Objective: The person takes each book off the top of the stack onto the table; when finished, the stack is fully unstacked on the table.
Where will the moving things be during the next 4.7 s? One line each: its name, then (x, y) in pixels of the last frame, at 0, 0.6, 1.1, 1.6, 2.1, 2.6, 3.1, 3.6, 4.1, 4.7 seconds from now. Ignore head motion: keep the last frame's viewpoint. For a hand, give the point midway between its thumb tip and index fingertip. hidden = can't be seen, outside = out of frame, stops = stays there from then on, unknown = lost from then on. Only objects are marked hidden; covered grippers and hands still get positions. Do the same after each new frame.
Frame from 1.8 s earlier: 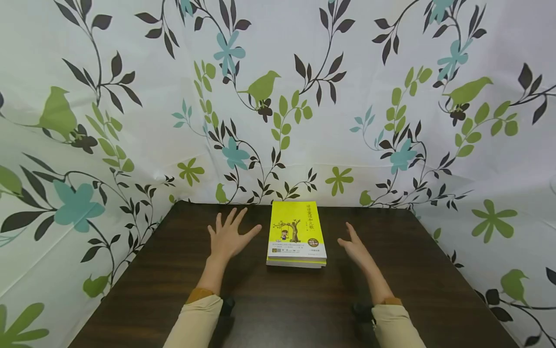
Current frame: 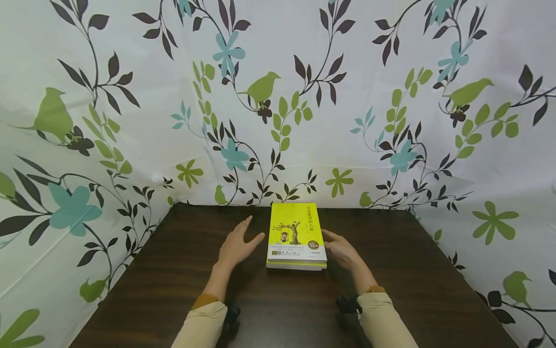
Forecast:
yellow book with tree cover: (296, 230) (297, 231) (297, 231) (293, 231) (284, 233) (279, 233) (270, 230) (262, 227) (254, 226) (236, 223)
left hand: (253, 228) (275, 245) (275, 247) (267, 243) (256, 244) (252, 242) (243, 239) (234, 238) (225, 237) (205, 235)

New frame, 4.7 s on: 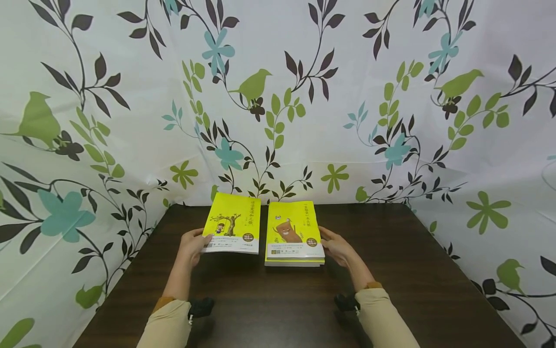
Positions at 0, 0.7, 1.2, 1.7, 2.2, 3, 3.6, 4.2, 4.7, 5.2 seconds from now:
yellow book with tree cover: (233, 222) (216, 220) (208, 222) (201, 226) (195, 234) (190, 237) stops
left hand: (202, 236) (185, 235) (176, 237) (167, 242) (159, 248) (154, 251) (157, 246) (172, 236) (187, 235) (205, 231)

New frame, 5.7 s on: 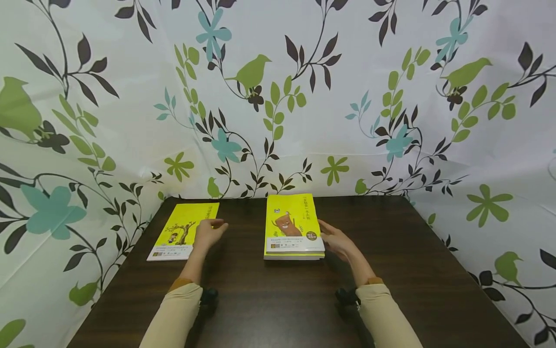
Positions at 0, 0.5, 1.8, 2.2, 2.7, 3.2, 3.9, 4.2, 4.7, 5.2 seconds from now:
yellow book with bear cover: (294, 223) (294, 223) (294, 223) (294, 223) (294, 223) (290, 223) (284, 224) (279, 224) (268, 224) (253, 222)
left hand: (219, 225) (227, 224) (260, 231) (266, 234) (269, 236) (266, 236) (258, 236) (253, 236) (240, 234) (225, 233)

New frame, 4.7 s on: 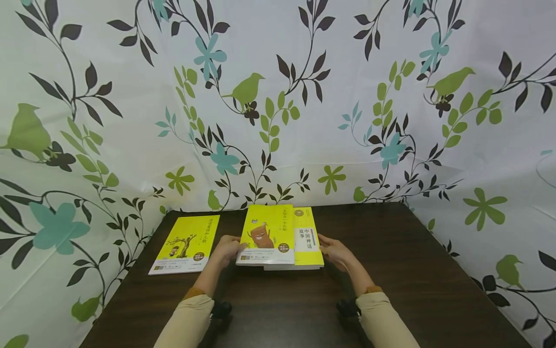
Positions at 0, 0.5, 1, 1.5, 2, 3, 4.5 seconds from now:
yellow book with bear cover: (268, 234) (253, 232) (246, 233) (239, 234) (235, 240) stops
left hand: (240, 246) (225, 244) (218, 245) (210, 247) (204, 250) (210, 252) (254, 242)

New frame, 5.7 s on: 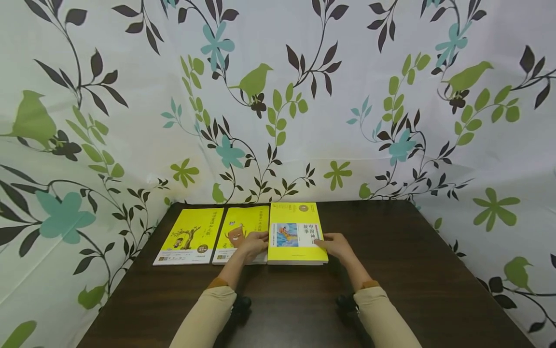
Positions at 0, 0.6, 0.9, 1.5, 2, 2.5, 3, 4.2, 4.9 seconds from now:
yellow book with blue picture: (296, 232) (299, 230) (301, 227) (305, 225) (317, 220) (331, 219) (339, 223) (351, 228) (350, 232)
right hand: (319, 242) (322, 240) (326, 233) (330, 227) (343, 223) (358, 223) (367, 227) (380, 231) (379, 241)

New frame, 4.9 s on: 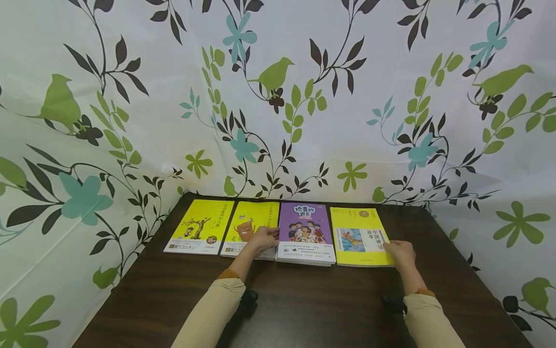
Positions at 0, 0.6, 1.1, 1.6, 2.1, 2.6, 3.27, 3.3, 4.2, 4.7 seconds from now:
purple book with cartoon family: (306, 231) (306, 231) (306, 231) (306, 231) (306, 231) (306, 231) (300, 231) (300, 231) (311, 229) (322, 229)
right hand: (391, 248) (390, 250) (374, 235) (351, 236) (334, 240) (329, 246) (331, 246) (331, 246) (337, 236) (348, 239)

